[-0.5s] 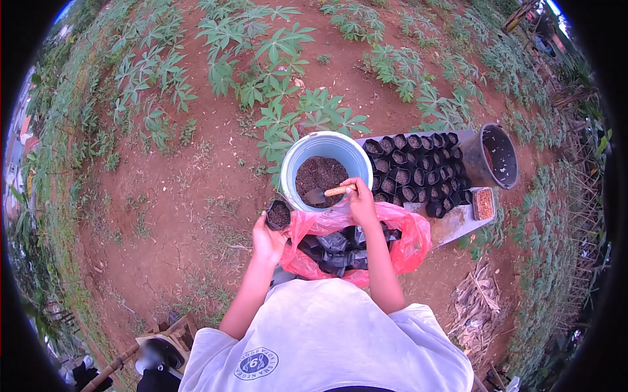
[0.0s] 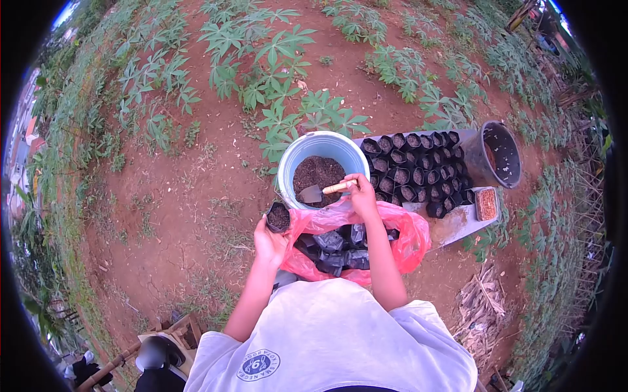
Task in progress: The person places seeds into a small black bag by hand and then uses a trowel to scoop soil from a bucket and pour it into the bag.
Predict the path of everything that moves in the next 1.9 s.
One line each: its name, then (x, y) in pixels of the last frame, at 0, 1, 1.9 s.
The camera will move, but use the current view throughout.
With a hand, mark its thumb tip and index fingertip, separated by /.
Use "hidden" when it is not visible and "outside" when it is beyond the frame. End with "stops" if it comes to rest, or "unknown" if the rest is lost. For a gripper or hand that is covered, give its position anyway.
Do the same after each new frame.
small black soil-filled polybag: (278, 218) (306, 225) (274, 230)
small trowel with wooden handle: (325, 190) (345, 212) (332, 186)
left hand: (264, 216)/(282, 210) (291, 222)/(308, 214) (261, 231)/(277, 222)
right hand: (348, 183)/(345, 177) (371, 197)/(370, 191) (356, 184)/(354, 178)

